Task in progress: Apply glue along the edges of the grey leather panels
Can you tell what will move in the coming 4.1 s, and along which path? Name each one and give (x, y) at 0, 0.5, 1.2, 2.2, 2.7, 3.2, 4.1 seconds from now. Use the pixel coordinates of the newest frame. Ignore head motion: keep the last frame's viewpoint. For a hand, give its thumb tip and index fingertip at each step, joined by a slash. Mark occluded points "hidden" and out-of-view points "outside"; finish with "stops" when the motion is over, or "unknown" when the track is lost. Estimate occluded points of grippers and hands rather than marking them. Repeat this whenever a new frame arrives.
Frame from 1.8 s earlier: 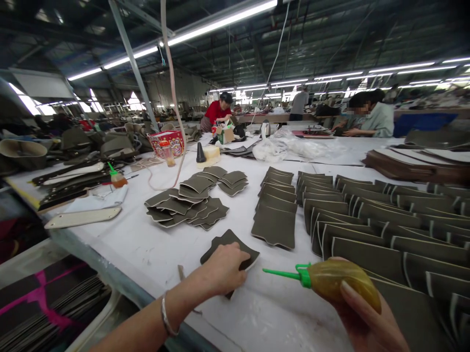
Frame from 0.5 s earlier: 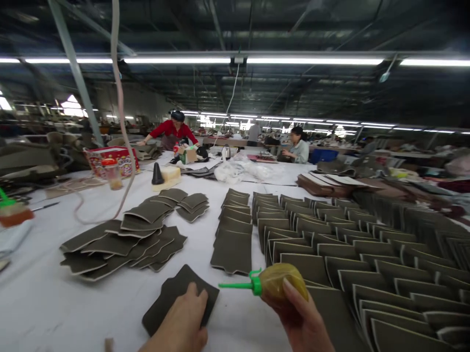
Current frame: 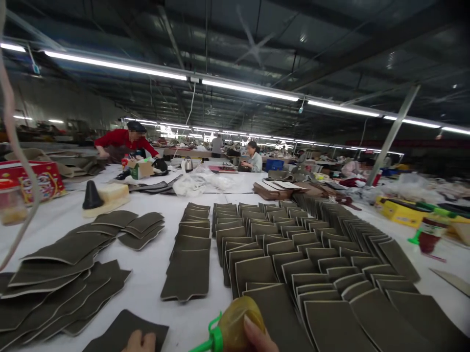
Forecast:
amber glue bottle with green nozzle: (237, 311) (249, 324) (251, 325) (202, 329) (199, 337) (204, 333) outside

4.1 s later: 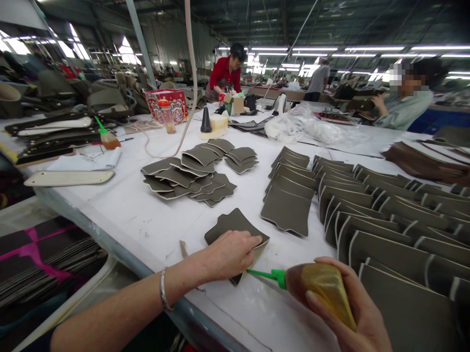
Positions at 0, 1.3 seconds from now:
amber glue bottle with green nozzle: (321, 292) (330, 283)
right hand: (307, 289)/(315, 266) (319, 279)/(332, 256)

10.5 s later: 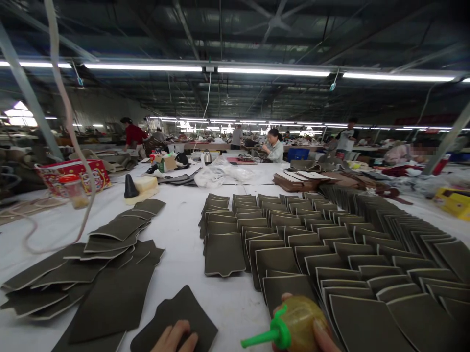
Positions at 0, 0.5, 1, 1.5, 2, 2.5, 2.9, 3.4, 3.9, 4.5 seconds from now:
amber glue bottle with green nozzle: hidden hidden hidden (288, 320) (274, 319) (237, 312) (237, 310) (238, 314) (239, 321) (235, 344)
grey leather panel: hidden hidden (165, 324) (164, 325) (160, 324) (155, 325) (155, 324) (155, 326) (156, 326) (153, 330)

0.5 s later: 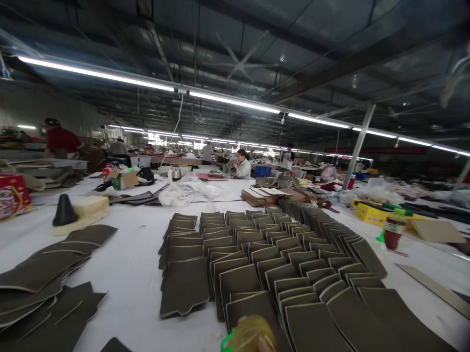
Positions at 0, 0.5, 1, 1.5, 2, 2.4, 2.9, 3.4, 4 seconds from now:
amber glue bottle with green nozzle: hidden hidden (243, 347) (230, 351) outside outside outside outside outside

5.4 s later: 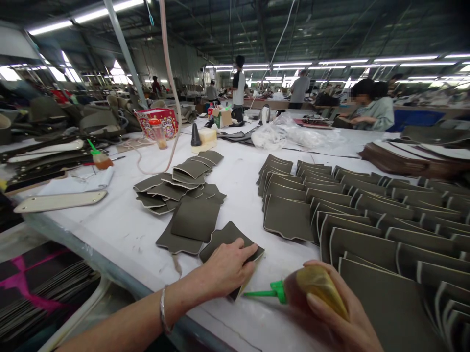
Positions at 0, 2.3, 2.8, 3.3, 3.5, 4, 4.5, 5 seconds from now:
amber glue bottle with green nozzle: (316, 294) hidden hidden hidden (388, 298) (383, 297) (374, 296) (327, 278)
grey leather panel: (231, 253) (292, 226) stops
grey leather panel: (195, 218) (224, 294) (219, 285) (250, 271) (248, 263) (246, 260) (235, 255) (229, 254)
left hand: (253, 262)/(259, 250) (236, 265)/(245, 276) (244, 304)/(251, 284) (224, 281)/(230, 288) (240, 283)/(248, 277) (250, 297)/(255, 279) (250, 276)/(254, 259) (242, 263)/(255, 250)

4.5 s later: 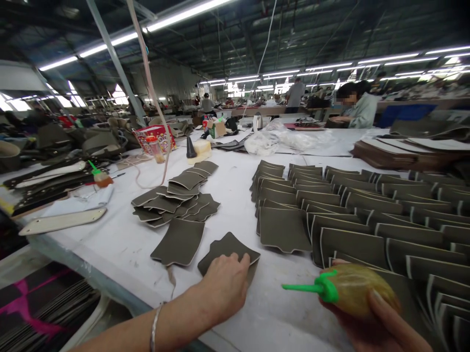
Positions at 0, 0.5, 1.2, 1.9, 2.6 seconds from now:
amber glue bottle with green nozzle: (358, 292) (307, 276) (295, 267) (299, 265) (294, 293)
left hand: (240, 281)/(246, 265) (232, 269)/(247, 255) (237, 273)/(245, 259) (240, 275)/(246, 253) (237, 274)/(245, 253)
right hand: (367, 287)/(347, 270) (294, 279)/(305, 250) (282, 270)/(292, 246) (288, 267)/(297, 246) (285, 288)/(291, 262)

